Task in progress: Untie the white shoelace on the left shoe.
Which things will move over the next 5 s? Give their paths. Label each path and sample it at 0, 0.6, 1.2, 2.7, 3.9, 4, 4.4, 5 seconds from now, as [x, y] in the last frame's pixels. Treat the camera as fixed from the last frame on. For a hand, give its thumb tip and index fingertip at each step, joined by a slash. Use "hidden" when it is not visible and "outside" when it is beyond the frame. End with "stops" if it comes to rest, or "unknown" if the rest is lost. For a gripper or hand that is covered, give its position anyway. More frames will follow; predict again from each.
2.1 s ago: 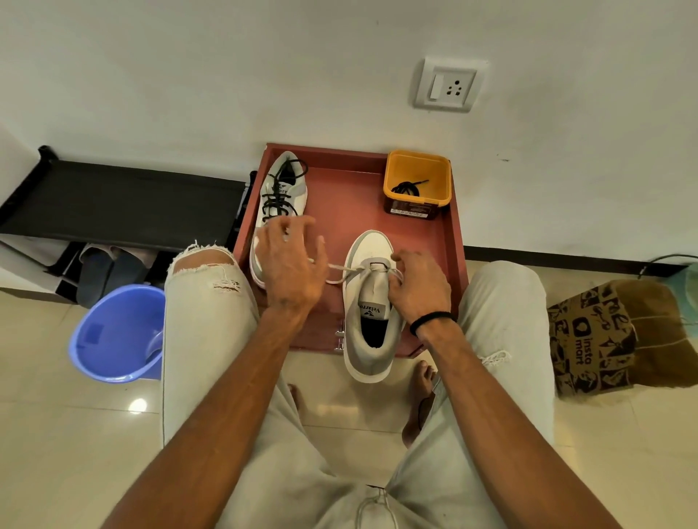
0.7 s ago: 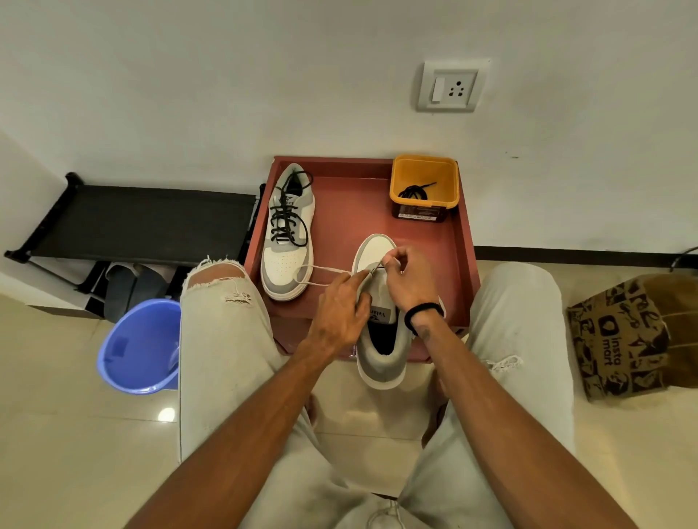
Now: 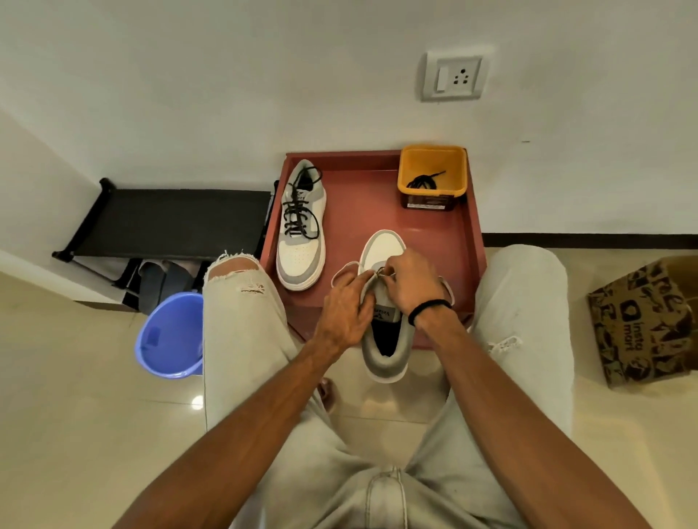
white and grey sneaker: [386, 308] [386, 308] [386, 308] [386, 308] [383, 275] stops
white shoelace: [377, 273] [406, 270] [379, 267] [385, 269] [393, 245] [390, 244] [396, 243] [411, 229]
left hand: [372, 288]/[371, 272] [369, 289]/[370, 271] [371, 284]/[375, 267] [370, 286]/[371, 267] [389, 236]/[378, 234] [386, 240]/[381, 233] [343, 208]/[347, 195] [402, 231]/[398, 232]
right hand: [384, 270]/[388, 270] [423, 226]/[424, 229] [383, 269]/[386, 272] [390, 280]/[390, 286] [397, 212]/[393, 208] [403, 248]/[399, 240] [398, 244]/[396, 240] [422, 191]/[423, 191]

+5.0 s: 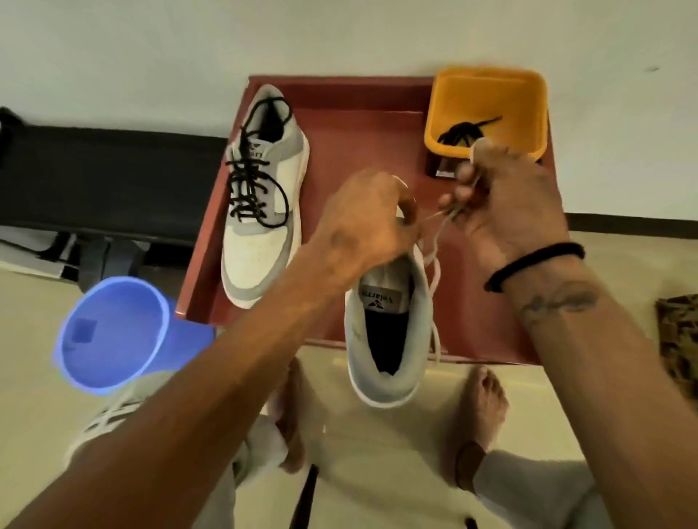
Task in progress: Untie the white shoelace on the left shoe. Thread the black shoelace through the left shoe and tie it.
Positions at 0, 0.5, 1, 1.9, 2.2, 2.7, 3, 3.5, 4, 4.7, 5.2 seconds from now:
white shoelace: [442, 224] [429, 204] [442, 179] [439, 182] [459, 166] [428, 186] [451, 259] [428, 246] [435, 156] [182, 216] [39, 332]
left hand: [425, 225]/[419, 224] [412, 144]/[402, 162] [400, 203]/[418, 191] [400, 152]/[418, 130] [414, 217]/[413, 222] [411, 146]/[421, 136] [421, 220]/[450, 211] [416, 174]/[433, 164] [431, 210]/[438, 194] [162, 214]/[180, 198] [13, 338]/[23, 326]
right hand: [472, 155]/[474, 154] [433, 165]/[408, 174] [429, 145]/[418, 172] [425, 152]/[417, 178] [467, 97]/[445, 110] [415, 174]/[415, 199] [459, 255]/[469, 242] [445, 253]/[446, 262] [424, 158]/[437, 163] [167, 231]/[174, 220] [34, 325]/[26, 315]

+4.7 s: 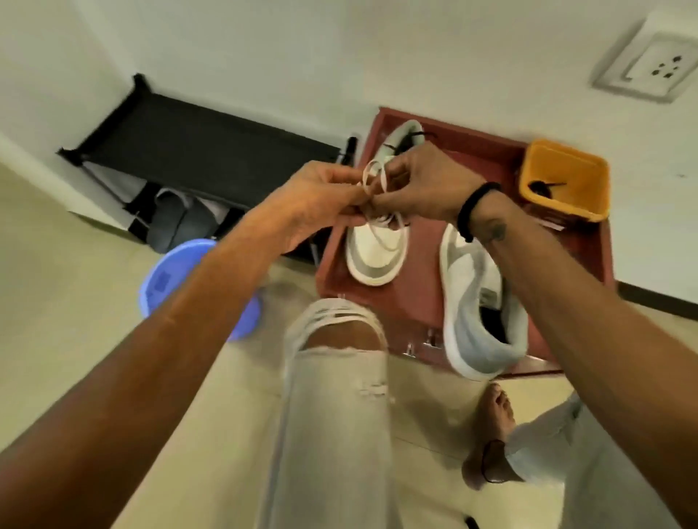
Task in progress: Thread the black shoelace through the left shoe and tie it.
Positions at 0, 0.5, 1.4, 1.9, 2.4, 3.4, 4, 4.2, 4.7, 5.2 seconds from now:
white shoelace: [382, 202] [182, 269] hidden hidden hidden hidden hidden hidden hidden hidden
black shoelace: [542, 189] [542, 189] [542, 189] [542, 189] [534, 191] [562, 169] [565, 213] [582, 220] [578, 228] [569, 246]
left hand: [373, 197]/[381, 189] [162, 269]/[168, 262] [362, 188]/[373, 175] [536, 201]/[534, 191] [509, 204]/[497, 198] [518, 142]/[524, 146] [521, 152]/[526, 161] [556, 134]/[552, 168] [538, 168]/[527, 185] [544, 187]/[546, 185]
right hand: [369, 210]/[370, 203] [184, 262]/[175, 253] [400, 185]/[380, 179] [582, 183]/[578, 171] [535, 189]/[547, 189] [583, 154]/[572, 170] [564, 227]/[557, 231] [561, 192]/[562, 164] [616, 168]/[601, 175] [543, 193]/[547, 169]

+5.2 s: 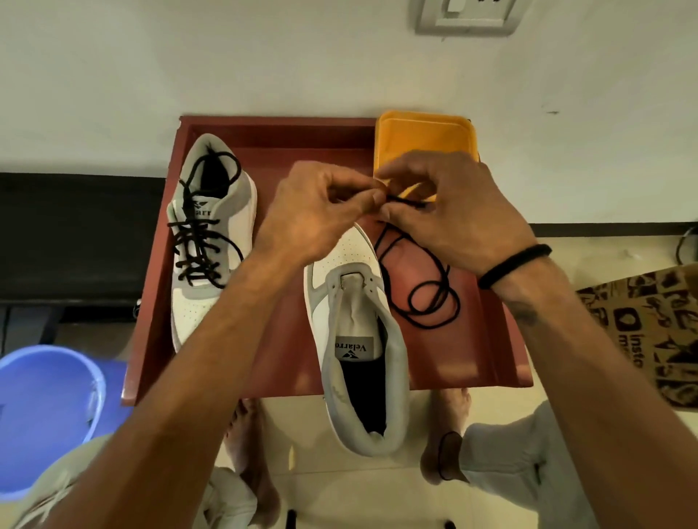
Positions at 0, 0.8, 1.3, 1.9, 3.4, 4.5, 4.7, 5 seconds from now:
white and grey sneaker: [356, 338] [356, 338] [360, 336] [359, 337] [349, 298] [345, 289] stops
black shoelace: [420, 278] [422, 287] [419, 295] [417, 300] [395, 270] [382, 236] [402, 276] [407, 271]
left hand: [380, 196]/[384, 191] [373, 212]/[377, 197] [362, 265]/[355, 287] [368, 280]/[358, 280] [328, 215]/[326, 220] [279, 137]/[282, 142] [327, 155]/[325, 166] [348, 172]/[342, 182]
right hand: [381, 205]/[378, 170] [381, 221]/[381, 216] [383, 268]/[382, 270] [372, 275]/[371, 276] [357, 280]/[350, 214] [358, 267]/[364, 230] [343, 240]/[364, 186] [388, 197]/[364, 187]

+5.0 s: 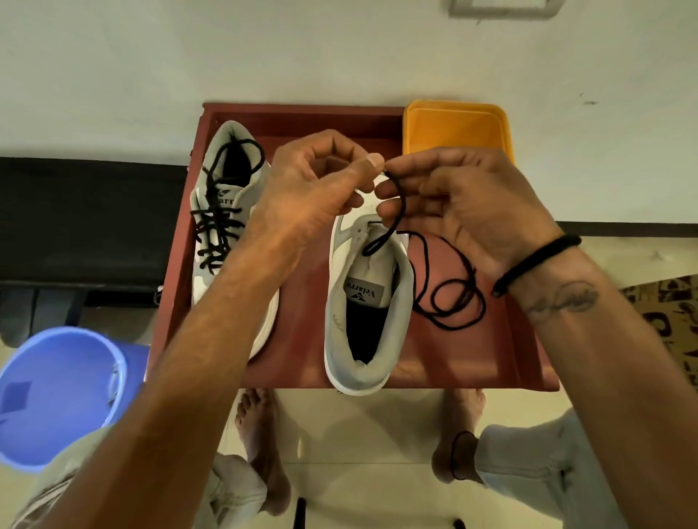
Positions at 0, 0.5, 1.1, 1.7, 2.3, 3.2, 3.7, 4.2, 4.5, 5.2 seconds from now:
white and grey sneaker: [369, 284] [369, 284] [368, 284] [362, 284] [363, 283] [363, 283] [365, 283] [360, 269] [366, 270] [370, 276]
black shoelace: [434, 267] [433, 288] [458, 247] [460, 271] [459, 262] [448, 257] [427, 298] [414, 290] [425, 301] [378, 215]
left hand: [376, 163]/[369, 173] [394, 238]/[361, 223] [355, 227]/[358, 223] [354, 228]/[359, 224] [354, 229]/[363, 225] [341, 203]/[342, 200] [337, 163]/[325, 160] [314, 149]/[316, 159] [343, 179]/[325, 158] [347, 180]/[348, 186]
right hand: [416, 190]/[391, 178] [390, 221]/[389, 218] [372, 229]/[372, 235] [373, 220]/[367, 227] [370, 230]/[377, 235] [358, 243]/[363, 236] [366, 260]/[385, 209] [374, 243]/[402, 251] [398, 245]/[418, 257] [392, 229]/[374, 205]

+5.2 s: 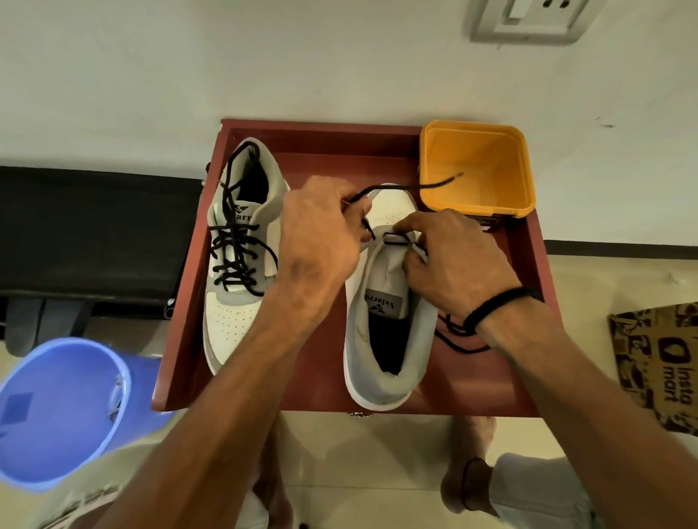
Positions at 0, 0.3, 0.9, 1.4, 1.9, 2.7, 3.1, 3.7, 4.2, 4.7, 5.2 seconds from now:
white and grey sneaker: [388, 297] [389, 298] [389, 298] [389, 301] [388, 301] [385, 299] [385, 299] [385, 307] [386, 300] [385, 308] [404, 483]
black shoelace: [398, 235] [384, 234] [401, 231] [380, 236] [378, 242] [384, 240] [380, 243] [384, 229] [382, 220] [416, 262] hidden
left hand: [366, 198]/[367, 204] [325, 157]/[331, 162] [383, 228]/[378, 228] [337, 161]/[338, 161] [366, 194]/[348, 187] [364, 185]/[363, 181] [320, 150]/[322, 149] [398, 235]/[364, 245] [379, 223]/[369, 231] [359, 157]/[372, 152] unknown
right hand: [410, 248]/[392, 223] [411, 249]/[394, 225] [411, 247]/[392, 223] [409, 254]/[393, 229] [407, 253]/[393, 228] [406, 241]/[393, 231] [393, 242]/[394, 234] [387, 247]/[393, 238] [395, 232]/[403, 228] [388, 239]/[398, 219] unknown

